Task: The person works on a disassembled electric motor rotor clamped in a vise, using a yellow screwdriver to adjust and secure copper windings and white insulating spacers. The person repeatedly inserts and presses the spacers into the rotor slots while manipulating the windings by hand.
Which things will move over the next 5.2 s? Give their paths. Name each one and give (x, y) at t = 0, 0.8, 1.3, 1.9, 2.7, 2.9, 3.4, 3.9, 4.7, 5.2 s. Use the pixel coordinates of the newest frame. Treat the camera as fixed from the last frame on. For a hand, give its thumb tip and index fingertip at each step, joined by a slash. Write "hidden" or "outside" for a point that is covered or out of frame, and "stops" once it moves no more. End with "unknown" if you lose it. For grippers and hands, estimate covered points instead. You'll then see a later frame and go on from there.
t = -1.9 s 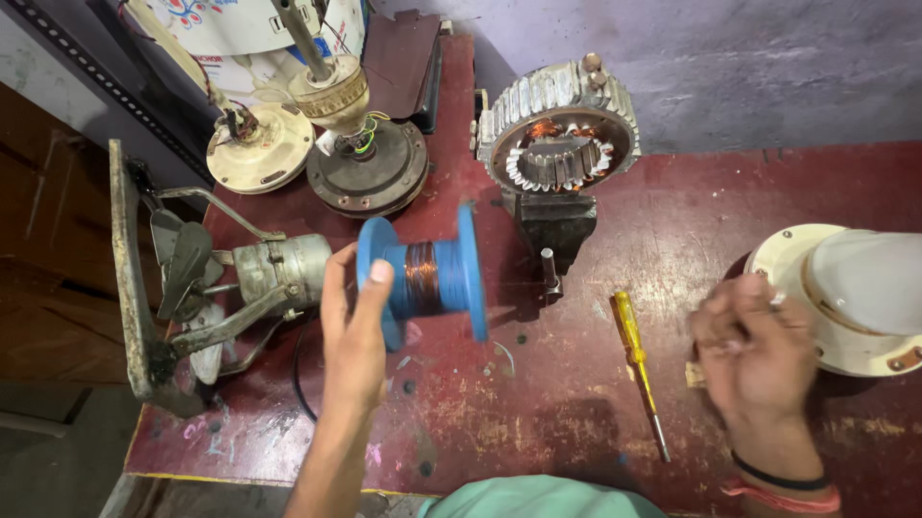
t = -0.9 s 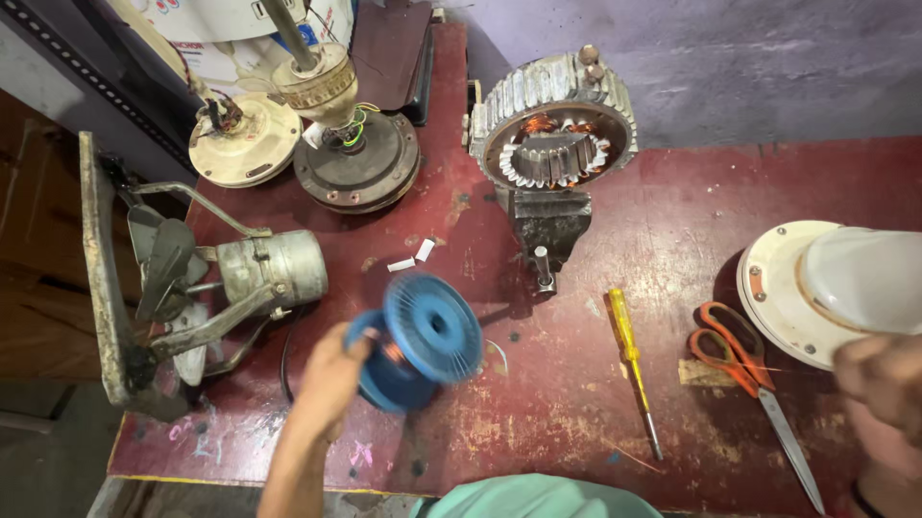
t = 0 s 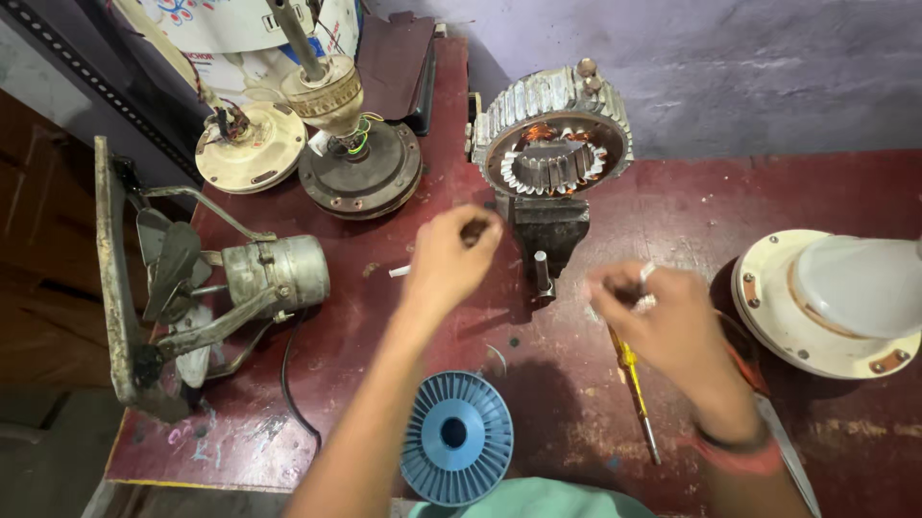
left hand: (498, 224)/(494, 217) (569, 223)/(588, 203) (568, 214)/(572, 195) (558, 199)/(557, 189) (544, 200)/(526, 193) (522, 199)/(518, 186) (443, 91)/(498, 111) (510, 93)/(539, 119) (501, 99)/(532, 117) (506, 102)/(528, 117)
right hand: (591, 287)/(593, 271) (585, 252)/(588, 246) (581, 211)/(583, 204) (569, 244)/(559, 241) (571, 178)/(580, 171) (556, 166)/(565, 155) (555, 156)/(561, 147) (543, 165)/(552, 151) (549, 192)/(568, 197) (565, 188)/(570, 191)

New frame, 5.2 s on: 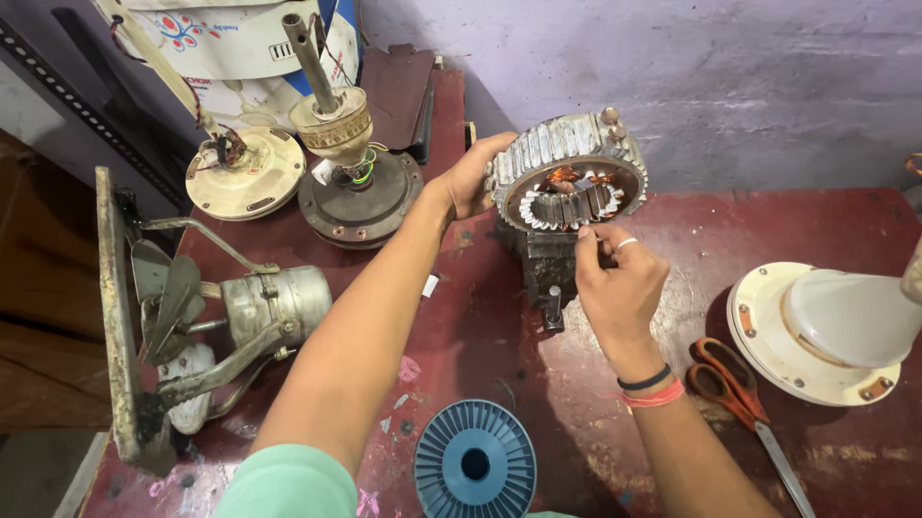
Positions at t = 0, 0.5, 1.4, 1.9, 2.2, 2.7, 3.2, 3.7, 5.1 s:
left hand: (519, 139)/(540, 154) (521, 141)/(546, 147) (520, 146)/(543, 148) (499, 145)/(524, 152) (461, 190)/(465, 185) (600, 273)/(588, 265) (605, 270)/(593, 249) (636, 287)/(592, 289) (581, 269)/(572, 232)
right hand: (586, 227)/(589, 229) (588, 211)/(593, 231) (604, 243)/(607, 254) (607, 272)/(624, 260) (610, 225)/(651, 145) (591, 226)/(595, 166) (591, 230)/(593, 164) (585, 227)/(584, 179) (585, 228)/(582, 186)

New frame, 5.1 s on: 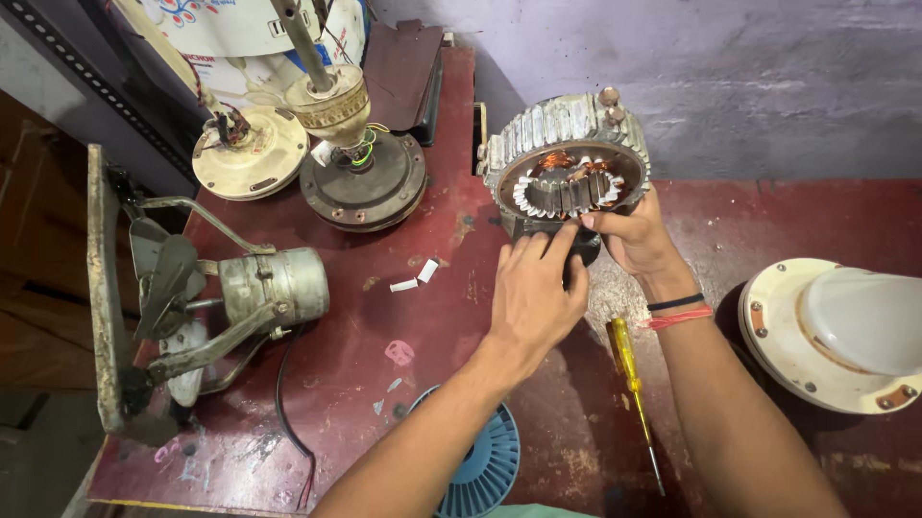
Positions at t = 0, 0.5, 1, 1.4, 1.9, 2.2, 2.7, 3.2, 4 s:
left hand: (577, 262)/(570, 223) (575, 266)/(574, 222) (574, 272)/(578, 222) (573, 271)/(578, 225) (573, 261)/(583, 232) (552, 258)/(558, 258) (502, 236)/(513, 243) (482, 224)/(501, 228) (358, 290)/(374, 290)
right hand: (586, 219)/(586, 174) (588, 221)/(587, 169) (582, 217)/(585, 166) (584, 222)/(586, 171) (623, 246)/(641, 193) (630, 340)/(634, 335) (611, 371)/(615, 369) (624, 369)/(622, 372) (610, 377)/(615, 375)

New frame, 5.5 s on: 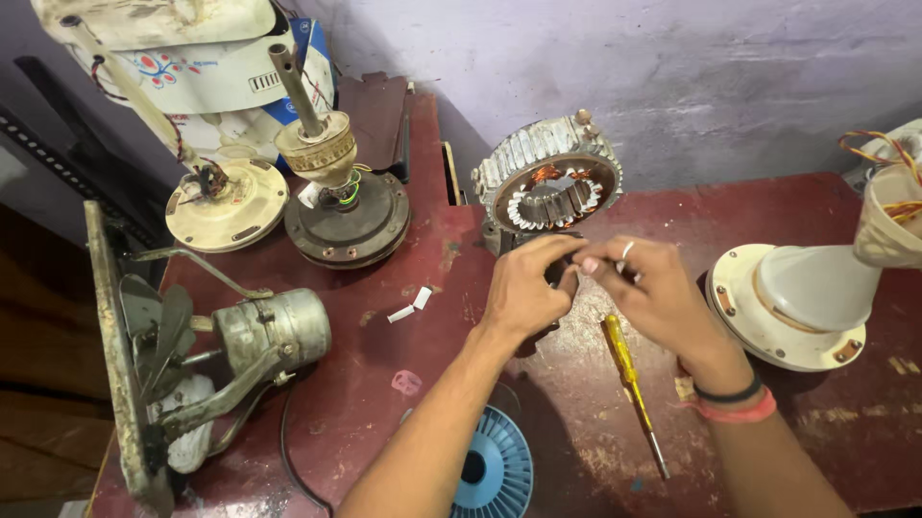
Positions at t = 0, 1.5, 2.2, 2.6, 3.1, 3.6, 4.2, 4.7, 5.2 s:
left hand: (572, 271)/(579, 242) (506, 246)/(513, 239) (563, 251)/(563, 239) (567, 245)/(563, 233) (574, 247)/(569, 236) (571, 243)/(568, 232) (574, 243)/(567, 236) (570, 246)/(566, 239) (568, 250)/(564, 242)
right hand: (589, 266)/(584, 257) (590, 256)/(609, 250) (585, 228)/(585, 218) (590, 254)/(596, 237) (584, 218)/(593, 152) (566, 227)/(566, 187) (561, 234)/(557, 196) (583, 228)/(579, 185) (563, 296)/(567, 284)

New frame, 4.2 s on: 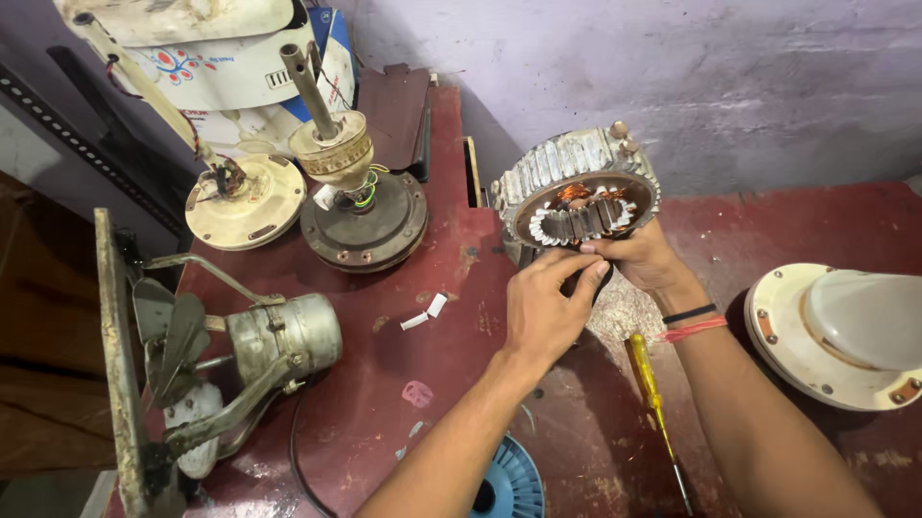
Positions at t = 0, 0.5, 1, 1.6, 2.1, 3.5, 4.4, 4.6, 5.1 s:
left hand: (603, 265)/(596, 256) (598, 268)/(594, 259) (596, 272)/(592, 261) (590, 264)/(574, 254) (451, 174)/(488, 177) (520, 150)/(563, 164) (533, 129)/(572, 160) (539, 126)/(579, 159) (549, 135)/(578, 152)
right hand: (588, 247)/(586, 206) (614, 243)/(611, 196) (587, 322)/(592, 307) (607, 231)/(616, 224) (592, 212)/(603, 204) (610, 251)/(613, 251) (609, 240)/(612, 249) (611, 242)/(616, 256) (599, 239)/(648, 220)

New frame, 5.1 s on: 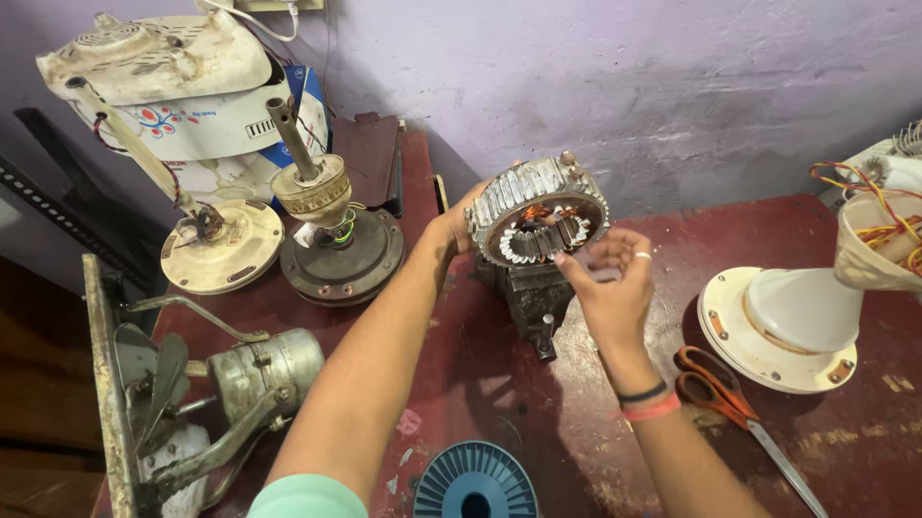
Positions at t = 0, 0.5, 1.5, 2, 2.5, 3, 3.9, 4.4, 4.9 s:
left hand: (510, 169)/(537, 182) (500, 175)/(528, 187) (607, 312)/(568, 319) (598, 294)/(572, 296) (591, 280)/(562, 281) (595, 297)/(588, 297) (597, 306)/(590, 306) (597, 304)/(590, 307) (590, 310)/(581, 315)
right hand: (562, 256)/(603, 237) (565, 258)/(604, 223) (554, 256)/(554, 217) stops

